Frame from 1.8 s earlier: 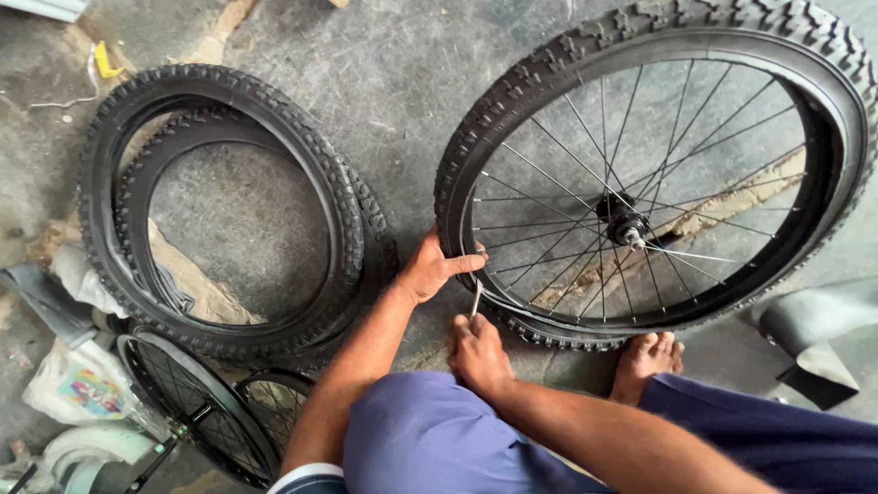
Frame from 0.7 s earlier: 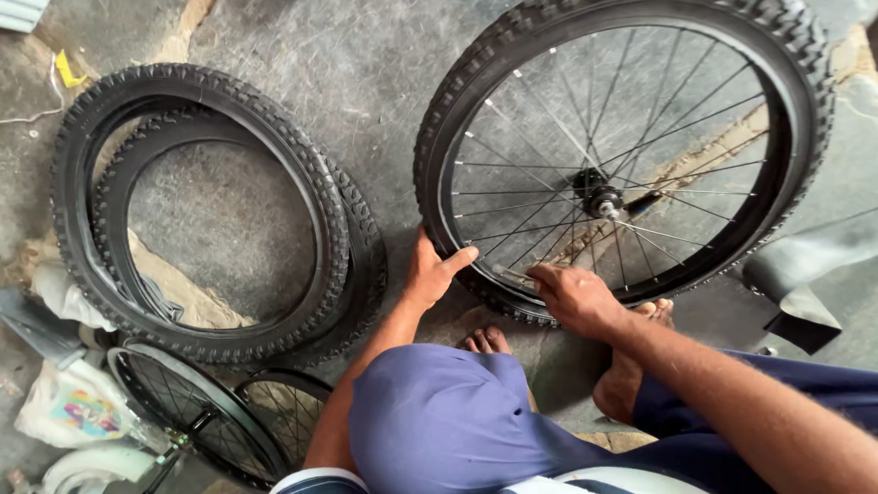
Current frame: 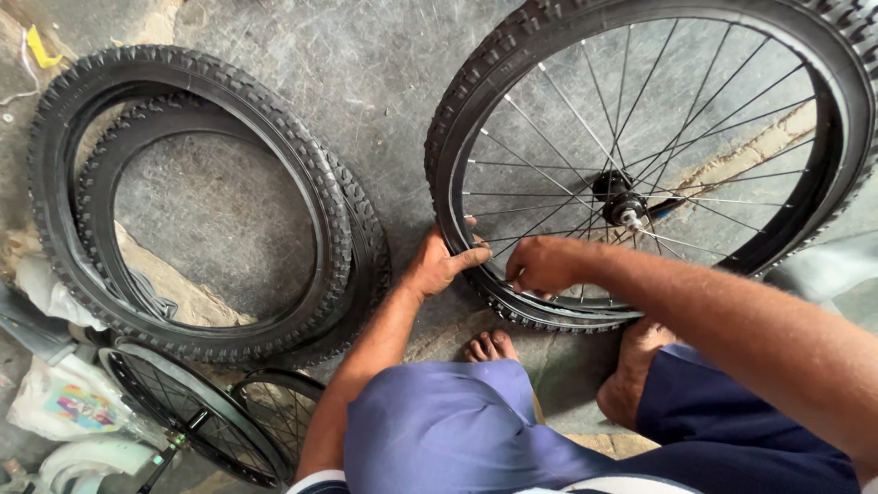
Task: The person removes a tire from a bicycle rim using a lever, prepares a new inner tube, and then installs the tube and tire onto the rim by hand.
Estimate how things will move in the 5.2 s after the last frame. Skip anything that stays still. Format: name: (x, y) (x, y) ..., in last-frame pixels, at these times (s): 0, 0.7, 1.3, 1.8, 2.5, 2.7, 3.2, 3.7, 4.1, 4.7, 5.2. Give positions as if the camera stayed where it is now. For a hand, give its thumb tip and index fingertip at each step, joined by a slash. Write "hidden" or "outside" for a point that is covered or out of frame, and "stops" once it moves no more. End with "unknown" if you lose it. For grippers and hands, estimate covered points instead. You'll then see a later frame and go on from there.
spoked bicycle wheel with knobby black tire: (648, 162) (639, 157) (653, 173) (649, 163) (657, 163) (652, 162) (653, 168) (655, 174) (658, 182) (669, 167) (668, 162)
metal tire lever: (517, 279) (497, 337) (539, 291) (529, 283) (510, 300) (505, 302) (513, 305) (522, 306) (516, 374) (565, 297) (556, 309)
left hand: (487, 257)/(479, 229) (481, 250)/(468, 213) (496, 270)/(465, 230) (503, 269)/(479, 228) (502, 268)/(480, 226) (501, 269)/(482, 232) (503, 274)/(475, 234) (504, 278)/(483, 236) (501, 268)/(471, 216) (504, 258)/(474, 216) (504, 263)/(474, 224)
right hand: (517, 287)/(515, 288) (502, 346)/(504, 334) (552, 305)/(539, 284) (535, 287)/(534, 286) (509, 314)/(502, 321) (498, 316)/(495, 325) (505, 333)/(517, 321) (519, 341)/(521, 327) (520, 391)/(522, 359) (578, 303)/(568, 305) (581, 324)/(570, 326)

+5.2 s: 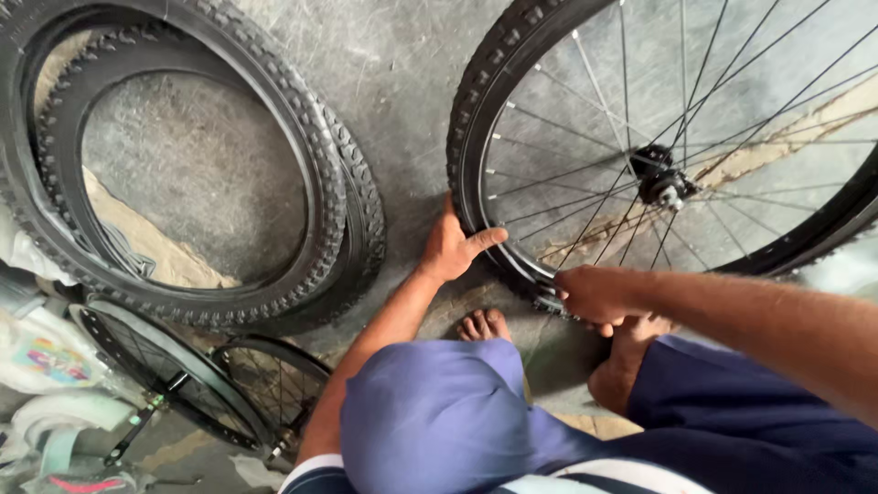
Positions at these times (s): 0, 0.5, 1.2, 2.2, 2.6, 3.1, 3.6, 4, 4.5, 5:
spoked bicycle wheel with knobby black tire: (686, 134) (667, 140) (682, 145) (670, 140) (682, 147) (689, 143) (692, 146) (687, 139) (679, 130) (697, 160)
metal tire lever: (551, 285) (542, 296) (557, 278) (527, 290) (529, 292) (549, 325) (625, 286) (621, 276) (580, 304) (586, 322)
left hand: (502, 235)/(471, 192) (502, 233)/(473, 192) (506, 239)/(474, 192) (508, 241)/(483, 196) (509, 241)/(482, 193) (503, 236)/(479, 190) (503, 231)/(479, 184) (501, 230)/(475, 186) (510, 222)/(482, 176) (502, 209)/(464, 170)
right hand: (576, 302)/(564, 304) (542, 318)/(540, 320) (570, 288)/(567, 293) (510, 301)/(514, 314) (513, 315)/(517, 326) (576, 337)/(573, 327) (632, 299)/(618, 286) (620, 291)/(608, 285) (557, 326)/(556, 335) (596, 397)/(615, 395)

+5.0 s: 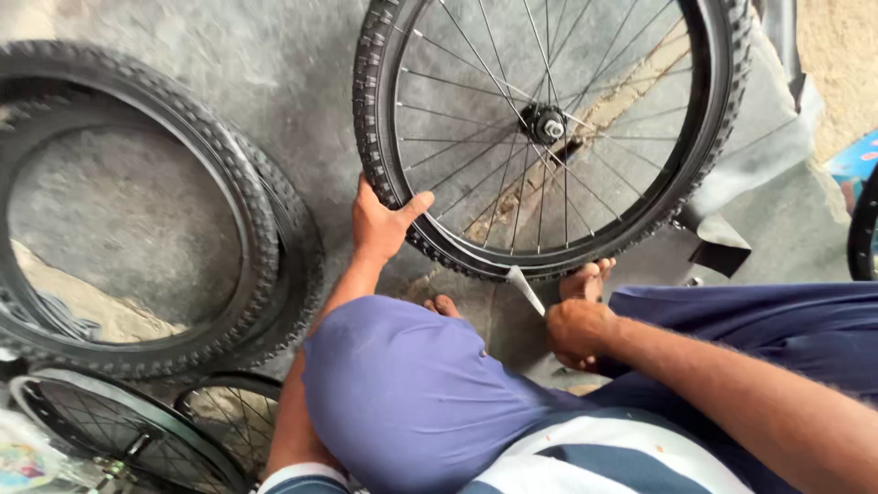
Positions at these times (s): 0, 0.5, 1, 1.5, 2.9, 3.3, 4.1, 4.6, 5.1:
spoked bicycle wheel with knobby black tire: (551, 102) (537, 73) (523, 76) (488, 24) stops
metal tire lever: (530, 294) (489, 278) hidden hidden (522, 239) stops
gray rubber inner tube: hidden hidden hidden outside outside outside (37, 337) outside (598, 464)
left hand: (428, 193)/(389, 170) (409, 185)/(343, 165) (412, 188)/(358, 178) (385, 226)/(312, 217) (264, 426)/(210, 454) (79, 338)/(54, 367) (76, 330)/(31, 343) outside (515, 346)/(425, 264)
right hand: (554, 354)/(570, 349) (522, 284)/(522, 276) (517, 220)/(487, 187) (523, 197)/(485, 181) (587, 184)/(553, 89) (376, 229)/(325, 208) (364, 237)/(297, 217) (342, 252)/(269, 229) (563, 370)/(470, 235)

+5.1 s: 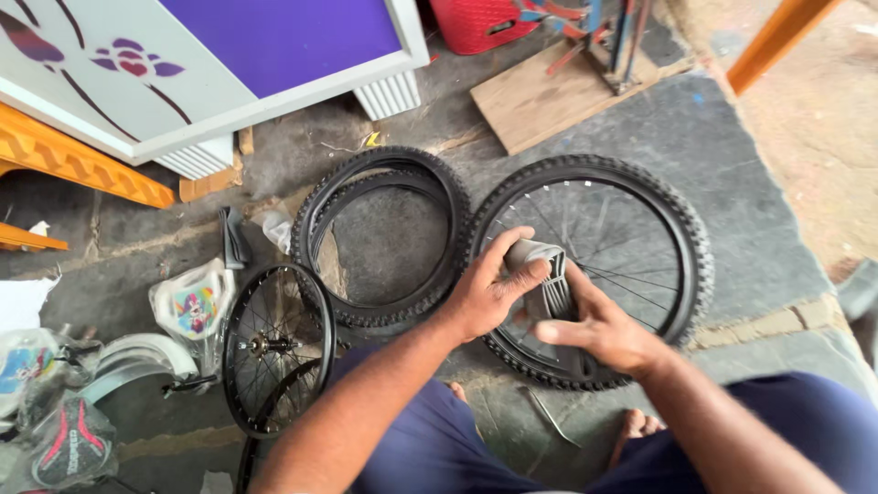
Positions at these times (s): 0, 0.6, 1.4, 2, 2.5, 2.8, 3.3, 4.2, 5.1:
gray rubber inner tube: (545, 279) (691, 327) (676, 437) outside (868, 458) (817, 440) outside (603, 396) (649, 374)
left hand: (536, 262)/(524, 225) (661, 332)/(667, 315) (595, 289)/(603, 273) (546, 241)/(544, 238) (732, 458)/(747, 457) (721, 442)/(720, 450) outside (602, 382)/(597, 297) (624, 315)/(596, 301)
right hand: (541, 323)/(539, 255) (615, 331)/(683, 227) (637, 423)/(617, 399) (601, 479)/(571, 437) (796, 337)/(699, 329) (752, 328)/(672, 332) (785, 273)/(793, 263) (623, 374)/(626, 310) (695, 304)/(697, 293)

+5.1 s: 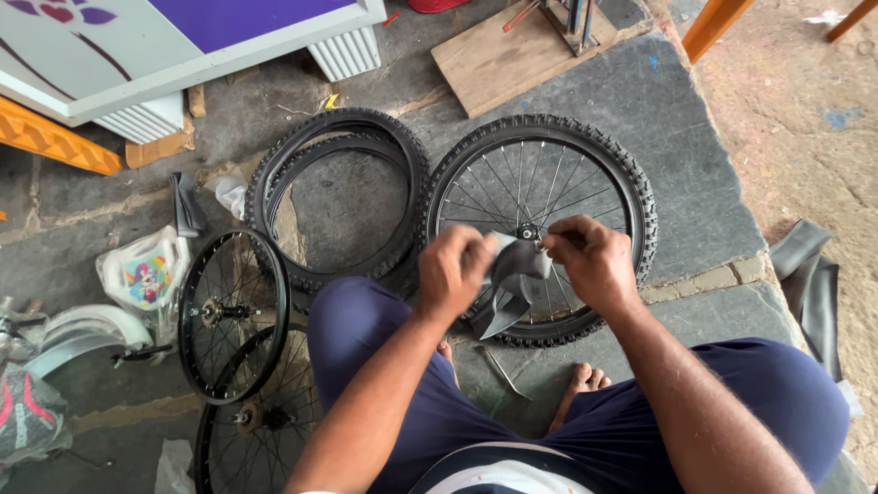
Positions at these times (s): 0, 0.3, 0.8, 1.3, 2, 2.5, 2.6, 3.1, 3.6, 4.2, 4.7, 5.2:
gray rubber inner tube: (510, 279) (507, 251) (482, 255) (477, 255) (476, 253) (478, 252) (478, 252) (483, 259) (482, 277) (507, 217) (532, 205) (591, 118)
left hand: (502, 254)/(491, 255) (523, 274)/(513, 256) (486, 246)/(505, 222) (485, 248)/(500, 219) (482, 245)/(494, 215) (485, 245)/(497, 217) (488, 246)/(497, 218) (479, 242)/(497, 222) (460, 242)/(485, 230) (505, 217)/(526, 169) (427, 109)/(448, 108) (412, 61)/(417, 60)
right hand: (547, 240)/(549, 234) (544, 234)/(544, 233) (514, 251)/(519, 257) (511, 255)/(515, 249) (506, 251)/(509, 246) (512, 246)/(514, 246) (514, 246)/(514, 242) (530, 248)/(527, 241) (814, 372)/(815, 376) (806, 311)/(790, 323) (620, 238)/(600, 232) (705, 167)/(700, 135)

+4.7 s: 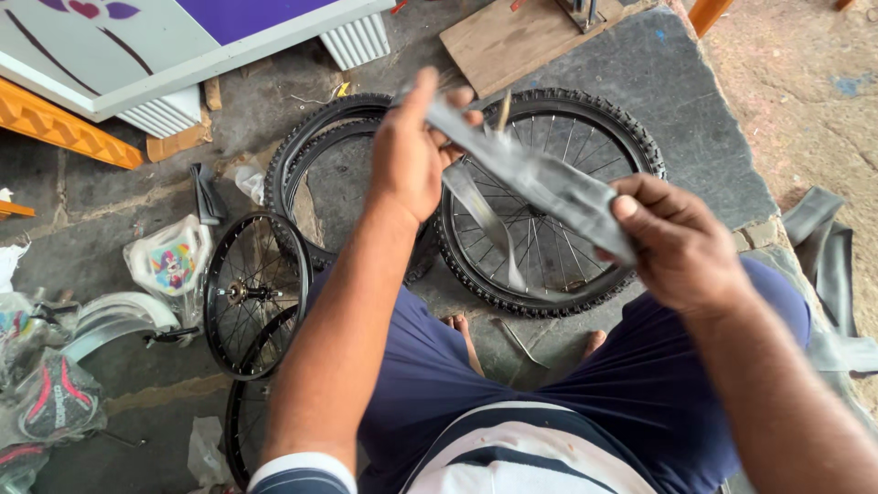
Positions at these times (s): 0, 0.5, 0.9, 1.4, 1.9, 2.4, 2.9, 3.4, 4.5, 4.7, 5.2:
spoked bicycle wheel with knobby black tire: (549, 202) (549, 202) (549, 202) (549, 202) (549, 202) (549, 202) (549, 202) (549, 202) (519, 207) (523, 211) (519, 219)
gray rubber inner tube: (528, 178) (585, 86) (565, 207) (556, 248) (553, 240) (537, 247) (533, 226) (532, 232) (545, 231) (548, 233) (542, 238)
left hand: (419, 86)/(441, 84) (401, 37)/(407, 36) (417, 271)/(414, 273) (414, 312)/(409, 319) (417, 314)/(412, 323) (487, 212)/(474, 212) (459, 266)/(449, 266) (477, 297)/(470, 292) (489, 312)/(495, 305) (490, 325)/(492, 323) (486, 334)/(493, 326)
right hand: (618, 206)/(597, 202) (702, 130)/(696, 97) (614, 266)/(609, 262) (581, 290)/(567, 277) (564, 298)/(564, 280) (564, 331)/(551, 307) (581, 293)/(575, 285) (524, 331)/(528, 295) (525, 334)/(514, 309) (516, 342)/(515, 324) (513, 344)/(518, 328)

